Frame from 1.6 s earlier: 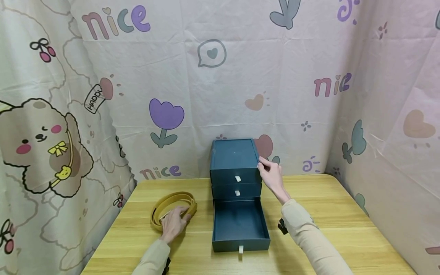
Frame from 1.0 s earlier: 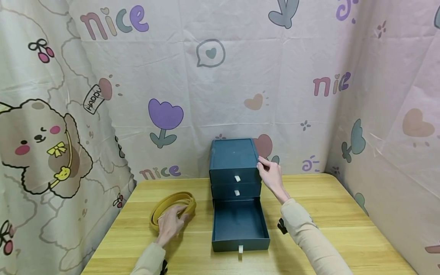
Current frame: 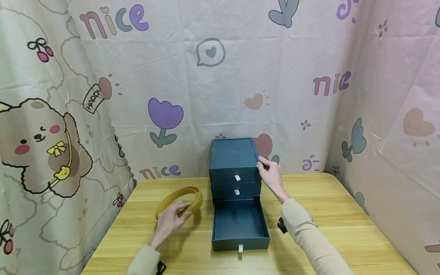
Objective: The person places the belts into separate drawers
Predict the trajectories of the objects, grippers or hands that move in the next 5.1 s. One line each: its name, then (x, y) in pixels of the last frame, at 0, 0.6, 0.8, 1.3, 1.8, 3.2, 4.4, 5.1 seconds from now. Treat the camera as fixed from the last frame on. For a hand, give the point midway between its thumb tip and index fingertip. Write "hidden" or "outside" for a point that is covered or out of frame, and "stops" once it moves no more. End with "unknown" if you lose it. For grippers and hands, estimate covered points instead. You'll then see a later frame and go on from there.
coiled tan belt: (179, 205) (189, 206) (193, 206) (206, 209) (219, 210) (242, 216) stops
left hand: (186, 211) (194, 214) (198, 216) (209, 221) (222, 222) (243, 226) (242, 231) (241, 235)

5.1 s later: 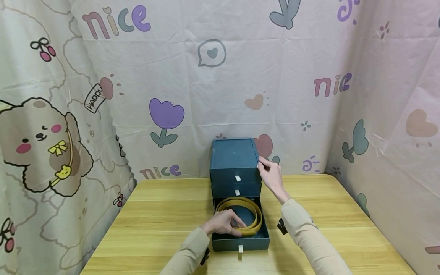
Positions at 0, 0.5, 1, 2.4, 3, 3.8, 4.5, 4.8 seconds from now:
left hand: (241, 235) (240, 238) (239, 238) (239, 232) (239, 229) (239, 233) (238, 250) (239, 255)

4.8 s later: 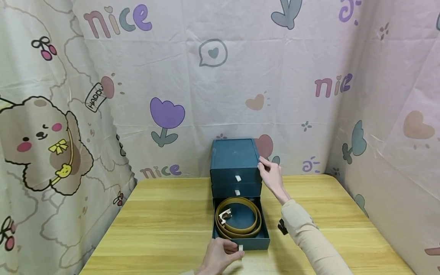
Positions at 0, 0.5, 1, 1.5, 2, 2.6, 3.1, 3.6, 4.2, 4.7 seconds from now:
dark teal drawer with white pull tab: (240, 228) (241, 226) (241, 225) (241, 224) (241, 223) (240, 221) (239, 219) (239, 218) (238, 215) (238, 214)
left hand: (239, 256) (241, 256) (242, 254) (241, 251) (241, 250) (239, 245) (238, 242) (237, 239) (236, 234) (236, 231)

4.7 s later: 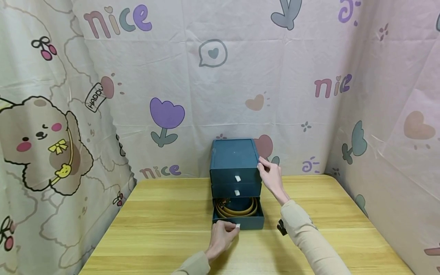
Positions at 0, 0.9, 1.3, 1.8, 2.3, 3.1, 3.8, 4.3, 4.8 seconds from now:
dark teal drawer with white pull tab: (238, 214) (238, 212) (237, 210) (237, 209) (237, 208) (237, 207) (236, 205) stops
left hand: (235, 232) (234, 227) (235, 224) (234, 221) (234, 219) (234, 216) (234, 213) stops

